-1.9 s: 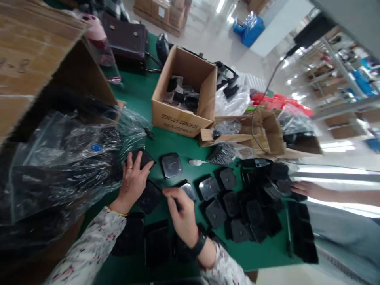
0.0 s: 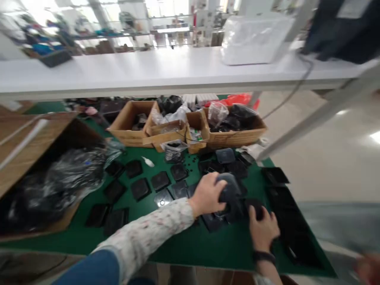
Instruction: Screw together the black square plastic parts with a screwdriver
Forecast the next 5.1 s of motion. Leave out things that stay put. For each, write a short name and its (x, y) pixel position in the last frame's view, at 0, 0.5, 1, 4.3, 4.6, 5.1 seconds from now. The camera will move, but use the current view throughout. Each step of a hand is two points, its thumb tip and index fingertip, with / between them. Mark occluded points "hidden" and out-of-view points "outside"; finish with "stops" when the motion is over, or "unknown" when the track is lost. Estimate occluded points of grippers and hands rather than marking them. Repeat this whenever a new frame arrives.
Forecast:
black square plastic part: (98, 215) (98, 215) (100, 217) (213, 256) (220, 241) (219, 241)
black square plastic part: (116, 221) (116, 221) (113, 223) (273, 253) stops
black square plastic part: (229, 188) (192, 196) hidden hidden hidden hidden
black square plastic part: (254, 210) (239, 212) hidden hidden hidden hidden
left hand: (222, 203)/(223, 184) (193, 197)/(193, 182) (93, 230)/(99, 202) (213, 232)/(218, 251) (210, 229)/(207, 225) (217, 216)/(218, 217)

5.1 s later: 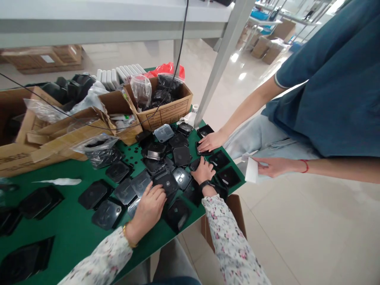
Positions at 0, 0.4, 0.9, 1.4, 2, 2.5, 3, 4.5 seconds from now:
black square plastic part: (177, 215) (177, 215) (177, 215) (177, 215) (177, 215) (177, 215) (158, 220) (164, 214)
black square plastic part: (166, 184) (113, 179) (113, 174) stops
black square plastic part: hidden (143, 185) (142, 181) (139, 240) (144, 222) (148, 209) (131, 218) (135, 218)
black square plastic part: hidden (181, 179) (179, 177) (184, 177) (160, 190) (184, 207) stops
left hand: (164, 198)/(166, 197) (122, 188)/(122, 185) (148, 188)/(144, 172) (128, 233)/(139, 235) (143, 215)/(138, 201) (151, 215)/(144, 200) (114, 221)/(121, 218) (112, 216)/(111, 211)
right hand: (195, 171)/(204, 157) (200, 171)/(208, 165) (179, 185)/(176, 168) (179, 184)/(185, 172) (155, 198)/(155, 181) (167, 189)/(167, 192) (153, 235)/(156, 221) (226, 192)/(224, 194)

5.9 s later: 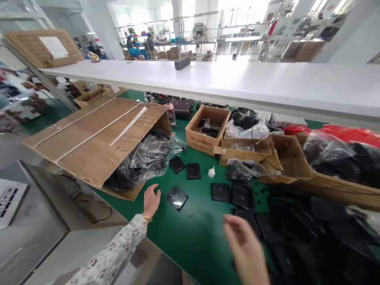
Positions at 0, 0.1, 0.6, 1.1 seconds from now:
black square plastic part: (177, 165) (177, 165) (176, 185) (186, 202)
black square plastic part: (177, 197) (177, 197) (199, 214) (212, 213)
left hand: (160, 190)/(160, 185) (168, 178)/(167, 172) (175, 177)/(177, 179) (195, 177)/(198, 161)

